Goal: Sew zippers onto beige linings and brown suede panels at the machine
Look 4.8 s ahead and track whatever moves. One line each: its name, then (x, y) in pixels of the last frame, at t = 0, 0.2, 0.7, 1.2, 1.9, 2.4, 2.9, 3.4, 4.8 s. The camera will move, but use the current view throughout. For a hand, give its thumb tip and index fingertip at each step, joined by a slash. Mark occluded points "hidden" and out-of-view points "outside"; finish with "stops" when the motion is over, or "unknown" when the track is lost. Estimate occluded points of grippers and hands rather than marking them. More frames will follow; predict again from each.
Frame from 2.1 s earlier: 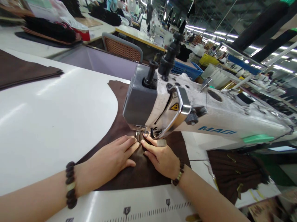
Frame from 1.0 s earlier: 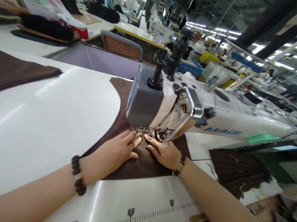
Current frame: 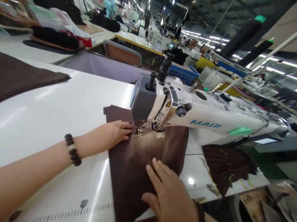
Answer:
brown suede panel with zipper: (146, 154) (141, 161) (141, 162) (142, 163) (141, 162) (141, 160) (141, 159) (140, 158) (130, 175)
right hand: (142, 188)/(146, 164) (142, 170)/(139, 157) (143, 145)/(142, 133) (143, 145)/(141, 133) (142, 144)/(141, 132) (142, 142)/(140, 132) (142, 140)/(141, 131) (142, 140)/(141, 132) (173, 166)/(177, 152)

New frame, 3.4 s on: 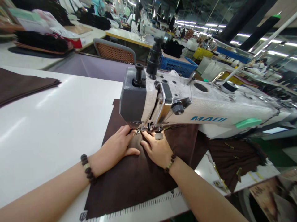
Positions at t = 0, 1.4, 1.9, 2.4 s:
brown suede panel with zipper: (141, 160) (132, 179) (130, 179) (111, 177)
left hand: (141, 153)/(138, 134) (114, 178)/(115, 156) unknown
right hand: (141, 142)/(140, 133) (177, 166)/(180, 150) (182, 173)/(177, 161) (174, 144)/(180, 127)

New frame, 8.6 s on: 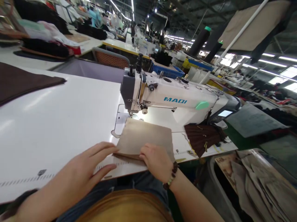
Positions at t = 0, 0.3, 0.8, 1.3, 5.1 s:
beige lining piece: (146, 141) (147, 141) (146, 140) (154, 147) hidden
left hand: (116, 162)/(119, 150) (118, 149)/(119, 154) (117, 147)/(116, 150) (128, 137)/(133, 134) unknown
right hand: (139, 155)/(142, 159) (141, 163)/(144, 162) (147, 153)/(148, 154) (144, 150)/(135, 141) (210, 143)/(205, 140)

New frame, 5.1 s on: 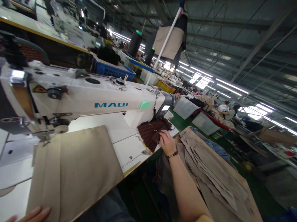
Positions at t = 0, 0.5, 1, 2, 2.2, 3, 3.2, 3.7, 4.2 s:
beige lining piece: hidden (72, 182) (78, 165) (90, 179) (90, 177) (90, 170) (89, 169) (82, 178) (81, 179)
brown zipper with brass pull: hidden (71, 155) (39, 191) (50, 218) (51, 215) (57, 194) (56, 192) (52, 192) (48, 193)
right hand: (160, 137)/(157, 135) (89, 156)/(82, 158) (49, 190)/(35, 201) (49, 204)/(37, 186) (53, 200)/(38, 185) (59, 180)/(43, 164) (58, 177)/(43, 162) (52, 177)/(46, 160) (50, 177)/(45, 158)

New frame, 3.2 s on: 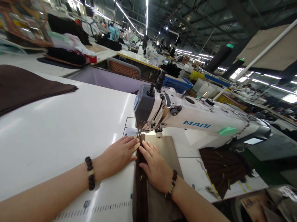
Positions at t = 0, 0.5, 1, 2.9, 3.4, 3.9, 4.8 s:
beige lining piece: (161, 171) (159, 178) (160, 180) hidden hidden hidden (161, 176)
brown suede panel with slit: (26, 86) (26, 86) (26, 86) outside hidden hidden (69, 144)
left hand: (137, 157)/(140, 147) (129, 197)/(140, 193) outside outside unknown

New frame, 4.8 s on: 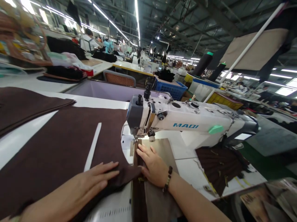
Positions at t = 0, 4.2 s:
beige lining piece: (159, 179) (168, 153)
brown suede panel with slit: (70, 154) (127, 187)
left hand: (104, 184)/(117, 169) (133, 153)/(136, 145)

